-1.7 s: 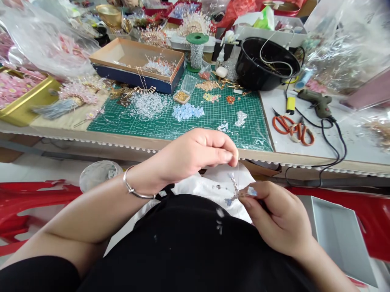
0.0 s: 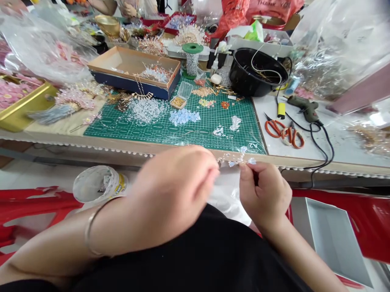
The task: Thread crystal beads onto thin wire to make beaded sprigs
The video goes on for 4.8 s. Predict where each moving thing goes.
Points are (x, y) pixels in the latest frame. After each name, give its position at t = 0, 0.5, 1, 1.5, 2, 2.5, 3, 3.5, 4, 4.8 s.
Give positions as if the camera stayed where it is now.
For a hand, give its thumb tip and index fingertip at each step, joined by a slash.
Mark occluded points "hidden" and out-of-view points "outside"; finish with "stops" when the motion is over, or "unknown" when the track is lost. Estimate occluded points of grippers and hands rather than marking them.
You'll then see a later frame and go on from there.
pale blue beaded sprig: (241, 159) (239, 164) (244, 178) (235, 184) (227, 169) (224, 166) (220, 165) (214, 167) (221, 173) (217, 163)
left hand: (210, 172)/(212, 170) (222, 180)/(223, 183) (235, 171)/(227, 170) (236, 180)/(234, 180) (234, 171)/(230, 169) (228, 167)/(229, 172) (222, 163)/(220, 168) (222, 165)/(219, 170) (226, 173)/(222, 176) (210, 165)/(213, 164)
right hand: (241, 167)/(245, 170) (238, 176)/(240, 179) (240, 184)/(246, 190) (237, 192)/(240, 194) (237, 173)/(235, 170) (242, 171)/(240, 157) (237, 168)/(236, 162) (236, 171)/(235, 167) (240, 170)/(237, 165) (224, 163)/(219, 160)

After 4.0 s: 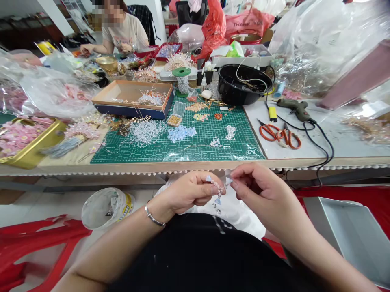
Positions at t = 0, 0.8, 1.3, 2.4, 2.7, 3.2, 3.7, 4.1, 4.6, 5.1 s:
pale blue beaded sprig: (219, 188) (216, 178) (213, 174) (214, 173) (214, 173) (213, 177) (219, 190) (223, 184) stops
left hand: (223, 188)/(220, 191) (208, 181)/(212, 179) (204, 178)/(205, 176) (206, 175)/(202, 184) (209, 175)/(203, 185) (210, 183)/(213, 188) (211, 191)/(213, 195) (208, 182)/(211, 188) stops
right hand: (235, 183)/(232, 179) (220, 178)/(216, 175) (206, 181)/(212, 179) (213, 174)/(214, 180) (213, 175)/(215, 182) (209, 201)/(202, 169) (213, 199)/(210, 188) (215, 191)/(215, 184) (216, 191)/(211, 183) (213, 189)/(209, 184)

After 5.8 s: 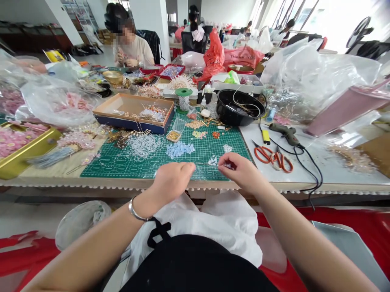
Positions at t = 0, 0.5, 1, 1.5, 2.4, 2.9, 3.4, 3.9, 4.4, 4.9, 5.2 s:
pale blue beaded sprig: (227, 165) (203, 152) stops
thin gold wire: hidden hidden hidden hidden (308, 228) (204, 235) (188, 214) (190, 195) (254, 189) (265, 211) (268, 209)
left hand: (189, 171)/(190, 175) (189, 164)/(188, 168) (188, 189)/(193, 181) (183, 213)/(188, 214) (262, 243)/(263, 250) (198, 238)/(198, 240) (181, 212)/(180, 218) (183, 204)/(178, 211) (192, 201)/(182, 208) (175, 137)/(176, 142) (181, 134)/(179, 131)
right hand: (220, 167)/(219, 167) (250, 147)/(247, 146) outside unknown

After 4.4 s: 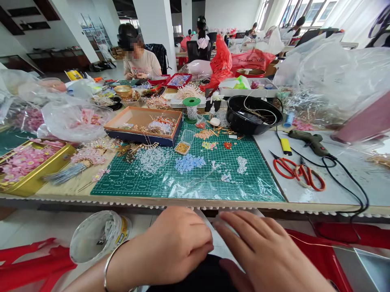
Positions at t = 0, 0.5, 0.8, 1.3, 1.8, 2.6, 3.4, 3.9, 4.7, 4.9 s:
thin gold wire: (292, 236) (312, 272) (316, 268) (325, 273) (258, 267) (252, 285) (254, 277) (252, 278) outside (256, 291)
left hand: (210, 244)/(198, 253) (186, 156)/(186, 160) (191, 149)/(189, 145) (190, 146)/(186, 146) (244, 234)/(242, 245) (247, 259)/(250, 275) (252, 262)/(258, 279) (249, 276)/(253, 282) outside (235, 249)/(239, 263)
right hand: (228, 252)/(218, 232) (223, 230)/(231, 245) (223, 238)/(228, 246) (225, 247)/(235, 259) (269, 281)/outside outside (259, 291)/outside (255, 283)/outside outside outside

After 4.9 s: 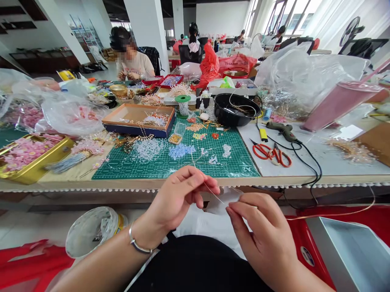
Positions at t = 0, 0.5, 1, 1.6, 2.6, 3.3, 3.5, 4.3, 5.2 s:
thin gold wire: (217, 198) (204, 201) (211, 201) (219, 195) (222, 198) (274, 173) (269, 172) (266, 186) (258, 186)
red-handled wire cutters: (279, 155) (279, 155) (279, 155) (279, 155) (279, 155) (279, 150) (281, 152) (293, 222) (282, 167)
left hand: (205, 175)/(207, 182) (199, 156)/(198, 162) (231, 179)/(228, 181) (243, 169)/(239, 171) (255, 178)/(249, 180) (257, 178)/(249, 180) (256, 177)/(247, 180) (265, 180)/(260, 185) (258, 183)/(253, 188)
right hand: (233, 209)/(230, 210) (225, 248)/(214, 240) (193, 255)/(188, 251) (201, 238)/(202, 241) (199, 234)/(200, 235) (279, 152)/(281, 149) (279, 152)/(281, 149) (277, 215)/(277, 215) (275, 170)/(278, 165)

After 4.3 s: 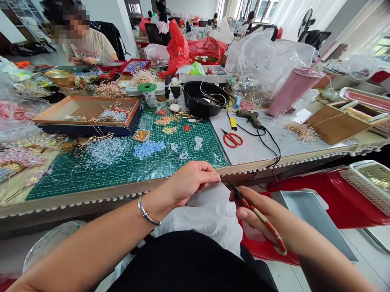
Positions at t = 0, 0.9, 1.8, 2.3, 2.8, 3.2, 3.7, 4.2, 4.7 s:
thin gold wire: (224, 183) (216, 185) (201, 183) (226, 190) hidden hidden hidden hidden hidden
red-handled wire cutters: (253, 211) (247, 156) (244, 148) stops
small orange-red bead: hidden hidden hidden hidden hidden hidden hidden (184, 126) (184, 144)
left hand: (222, 177)/(218, 183) (215, 181)/(211, 187) (202, 189)/(201, 195) (178, 137)/(184, 139) (201, 135)/(201, 130) (201, 139)/(201, 135) unknown
right hand: (235, 213)/(236, 210) (238, 161)/(242, 155) (207, 175)/(205, 180) (228, 185)/(231, 196) (216, 197)/(220, 205) (211, 201)/(213, 207) (208, 209)/(210, 213) (202, 211)/(205, 216) (194, 203)/(198, 211)

